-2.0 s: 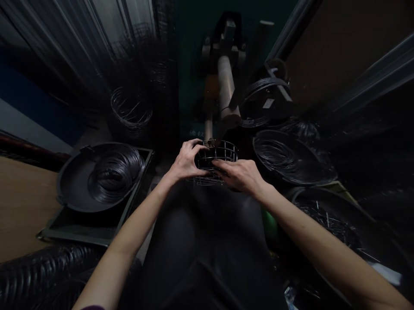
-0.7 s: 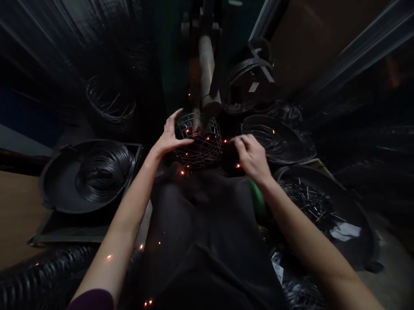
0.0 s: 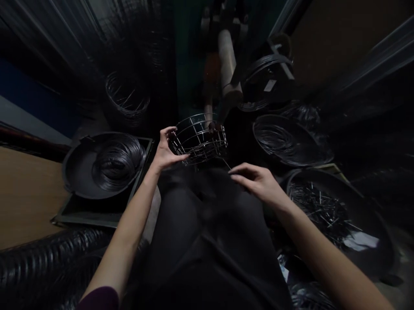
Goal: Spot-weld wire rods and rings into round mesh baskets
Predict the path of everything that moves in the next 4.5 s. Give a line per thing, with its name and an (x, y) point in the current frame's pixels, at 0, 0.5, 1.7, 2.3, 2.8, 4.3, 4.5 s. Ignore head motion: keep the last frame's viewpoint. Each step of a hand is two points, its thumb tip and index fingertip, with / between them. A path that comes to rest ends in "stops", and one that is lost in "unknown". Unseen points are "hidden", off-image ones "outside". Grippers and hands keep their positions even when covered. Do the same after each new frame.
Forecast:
round wire basket: (199, 140) (204, 145) (206, 135) (199, 146) (212, 157) (217, 149) (217, 147)
short wire rod: (226, 164) (212, 175) (221, 177) (212, 167) (208, 163) hidden hidden
left hand: (190, 157)/(173, 130) (192, 158)/(178, 133) (191, 149)/(177, 130) (189, 159)/(176, 134) (200, 170)/(201, 148) (206, 156)/(209, 136) (206, 153)/(209, 133)
right hand: (230, 179)/(228, 174) (216, 185)/(214, 184) (222, 187)/(222, 188) (214, 172)/(213, 171) (208, 165)/(208, 163) (220, 154)/(214, 151) (219, 152)/(214, 148)

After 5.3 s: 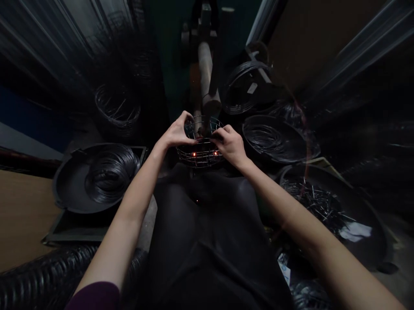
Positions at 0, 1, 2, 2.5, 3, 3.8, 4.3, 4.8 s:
round wire basket: (201, 143) (197, 136) (204, 158) (208, 160) (206, 150) (203, 148) (200, 140) (194, 151)
short wire rod: hidden hidden (272, 172) (204, 163) (203, 149) hidden hidden hidden
left hand: (198, 143)/(194, 122) (185, 156)/(174, 127) (191, 171)/(176, 138) (200, 173)/(201, 153) (200, 161)/(199, 141) (199, 149)/(195, 131) (193, 147)/(183, 120) (183, 162)/(172, 137)
right hand: (213, 138)/(212, 136) (283, 194)/(287, 194) (273, 179)/(270, 177) (208, 172)/(203, 165) (208, 159)/(203, 154) (211, 143)/(212, 143) (240, 143)/(232, 148) (238, 193)/(235, 184)

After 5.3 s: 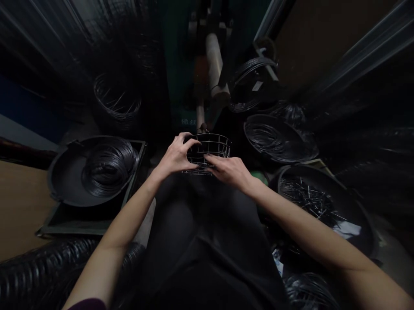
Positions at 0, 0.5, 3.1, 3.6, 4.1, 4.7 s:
round wire basket: (206, 153) (207, 148) (149, 204) outside hidden hidden
round wire grid basket: hidden hidden hidden hidden (198, 213) (207, 195)
left hand: (196, 164)/(199, 144) (198, 158)/(201, 137) (127, 210)/(132, 203) outside (148, 227)/(147, 213) (187, 174)/(186, 175)
right hand: (208, 166)/(203, 156) (214, 156)/(206, 151) unknown

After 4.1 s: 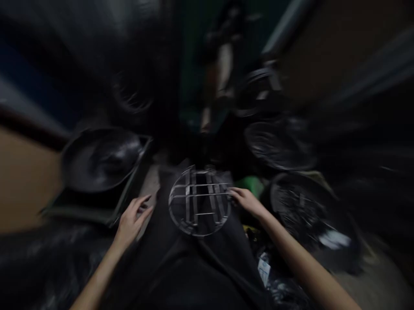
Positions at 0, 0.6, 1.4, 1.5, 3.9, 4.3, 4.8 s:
round wire grid basket: (200, 201) (211, 185) (210, 184) (211, 185) (210, 179) (210, 186) (209, 189)
thin wire ring: hidden (269, 83) (210, 183) (211, 185) hidden hidden hidden
thin wire ring: hidden hidden hidden hidden (113, 149) (152, 163) (210, 186)
left hand: (154, 204)/(154, 194) (195, 163)/(194, 165) (186, 171)/(184, 163) (187, 174)/(184, 165) (96, 155)/(91, 159) (140, 151)/(140, 153) (197, 163)/(200, 160)
right hand: (235, 182)/(232, 181) (276, 71)/(273, 70) (221, 160)/(214, 157) (222, 161)/(214, 158) (249, 180)/(248, 177) (220, 217)/(213, 217) (240, 197)/(237, 192)

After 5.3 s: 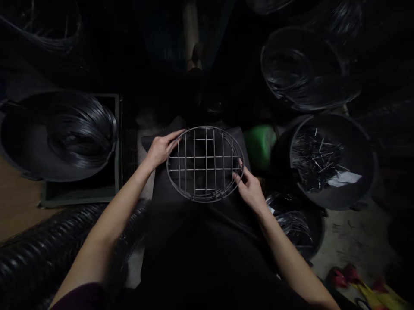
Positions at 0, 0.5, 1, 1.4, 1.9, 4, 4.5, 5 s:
round wire grid basket: (205, 164) (211, 154) (207, 160) (206, 158) (206, 157) (196, 131) (203, 138) (210, 142)
left hand: (180, 137)/(184, 129) (181, 139)/(184, 134) (166, 131)/(173, 124) (178, 145)/(180, 130) (182, 138)/(184, 128) (202, 151)/(216, 104) (203, 157)/(214, 113) (208, 162)/(204, 118)
right hand: (232, 170)/(234, 155) (216, 198)/(231, 176) (233, 187)/(235, 172) (241, 173)/(240, 158) (237, 171)/(240, 157) (301, 142)/(301, 143) (313, 146)/(309, 142) unknown

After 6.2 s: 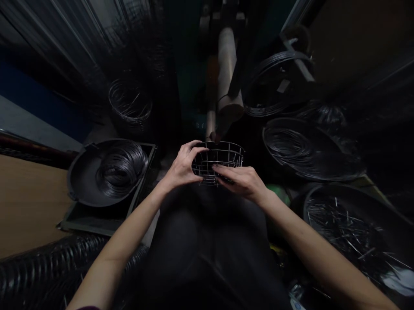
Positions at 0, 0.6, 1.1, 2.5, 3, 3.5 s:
round wire grid basket: (217, 163) (215, 159) (215, 157) (210, 171) (218, 162) (216, 162)
left hand: (205, 176)/(208, 150) (206, 170)/(206, 145) (206, 163)/(206, 138) (201, 185)/(197, 158) (209, 175)/(209, 152) (210, 171)/(209, 146)
right hand: (218, 176)/(211, 169) (217, 168)/(211, 161) (226, 158)/(232, 159) (217, 191)/(214, 189) (220, 175)/(214, 166) (219, 168)/(213, 161)

